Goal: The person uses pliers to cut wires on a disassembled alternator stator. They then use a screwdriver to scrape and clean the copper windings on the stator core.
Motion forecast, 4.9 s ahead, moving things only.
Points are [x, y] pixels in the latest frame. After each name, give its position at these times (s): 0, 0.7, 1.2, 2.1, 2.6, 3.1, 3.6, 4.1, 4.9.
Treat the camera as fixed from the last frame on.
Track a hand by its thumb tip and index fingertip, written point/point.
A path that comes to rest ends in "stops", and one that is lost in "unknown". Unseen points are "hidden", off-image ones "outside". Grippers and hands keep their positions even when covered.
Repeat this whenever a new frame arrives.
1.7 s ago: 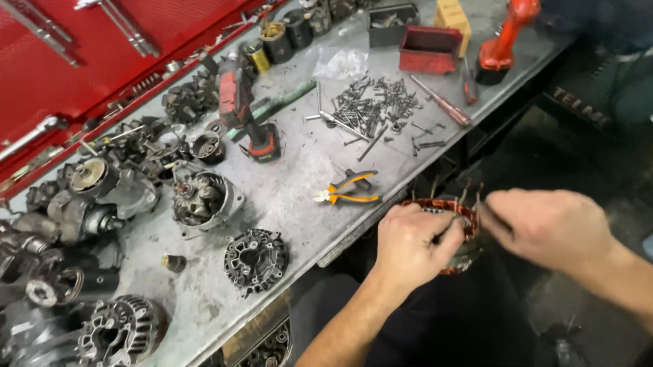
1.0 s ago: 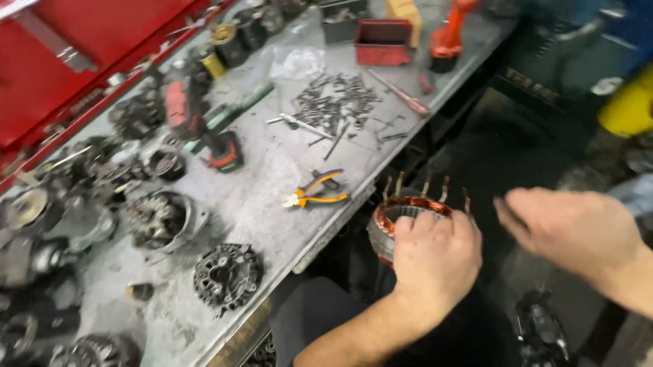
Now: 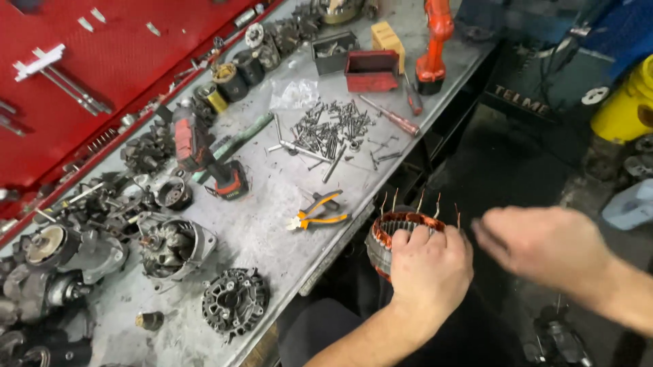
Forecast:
alternator stator with copper windings: [406, 248] [405, 246] [400, 245] [394, 240] [394, 234] [390, 239] [391, 243] [388, 248] [394, 242]
dark metal scraper blade: [490, 233] [485, 246] [441, 233] [421, 229] [426, 200] [426, 198] [425, 212] [424, 230] [459, 203]
left hand: [461, 240]/[450, 249] [458, 236]/[444, 251] [417, 230]/[409, 231] [401, 231]/[398, 229] [400, 230]/[395, 229] [396, 226]/[395, 224] [396, 225]/[395, 224] [401, 239]/[400, 236] [404, 237]/[383, 251]
right hand: [471, 232]/[505, 238] [466, 235]/[492, 238] [430, 219]/[451, 220] [407, 214]/[433, 220] [411, 205]/[435, 208] [405, 209]/[434, 211] [408, 212]/[429, 212] [406, 217]/[427, 215] [443, 206]/[460, 205]

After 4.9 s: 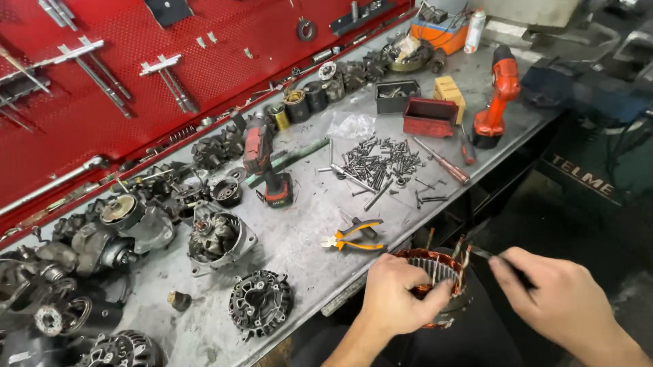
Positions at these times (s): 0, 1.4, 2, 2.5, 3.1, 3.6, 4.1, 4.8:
alternator stator with copper windings: [434, 286] [472, 301] [458, 299] [465, 302] [466, 320] [463, 318] stops
dark metal scraper blade: [506, 266] hidden hidden [567, 296] [515, 277] [492, 256] [489, 264] [479, 259]
left hand: [445, 284]/[421, 293] [469, 279]/[463, 265] [435, 257]/[442, 267] [449, 263]/[461, 267] [461, 276]/[472, 273] [459, 272]/[466, 269] [457, 273]/[463, 269] [453, 271]/[456, 268]

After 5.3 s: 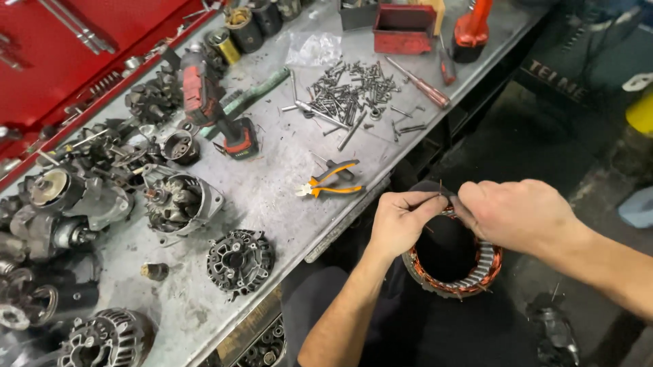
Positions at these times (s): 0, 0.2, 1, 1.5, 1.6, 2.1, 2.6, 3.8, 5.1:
alternator stator with copper windings: [452, 248] [450, 250] [464, 263] [432, 260] [421, 264] [433, 263] [436, 262] [435, 270] [440, 278]
dark metal scraper blade: [459, 206] [456, 200] [499, 205] [506, 168] [501, 169] [483, 207] [484, 205] [491, 205] [506, 195]
left hand: [441, 202]/[445, 196] [439, 202]/[442, 196] [448, 235]/[451, 221] [451, 198]/[445, 196] [449, 217]/[445, 201] [449, 210]/[448, 200] [457, 203]/[449, 209] [456, 211]/[444, 226] [468, 223]/[459, 233]
right hand: [461, 191]/[489, 193] [462, 190]/[491, 195] [491, 220]/[501, 216] [482, 193]/[493, 188] [493, 180]/[496, 184] [471, 211]/[490, 210] [472, 197]/[510, 205] [473, 205]/[512, 216] [485, 199]/[516, 206]

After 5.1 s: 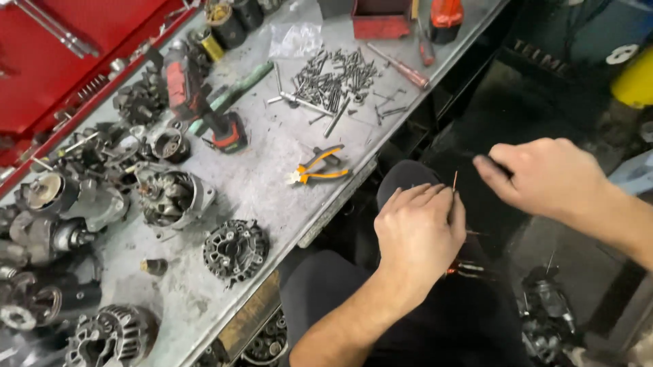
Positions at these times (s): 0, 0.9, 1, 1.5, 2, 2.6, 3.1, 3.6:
alternator stator with copper windings: [434, 250] [414, 234] [421, 238] [447, 247] [448, 248] [447, 254] [448, 254] [436, 234]
dark metal scraper blade: [497, 166] [479, 162] [483, 169] [490, 185] [495, 188] [491, 194] [485, 179] [445, 273]
left hand: [458, 194]/[450, 205] [448, 194]/[454, 181] [449, 194]/[449, 184] [461, 194]/[458, 192] [456, 192]/[454, 195] [456, 201]/[453, 200] [455, 197]/[452, 199] [420, 175]/[416, 172]
right hand: [477, 172]/[507, 177] [456, 186]/[457, 173] [469, 187]/[473, 169] [483, 189]/[507, 193] [480, 189]/[511, 198] [475, 190]/[506, 195] [471, 179]/[504, 186] [426, 270]/[463, 235]

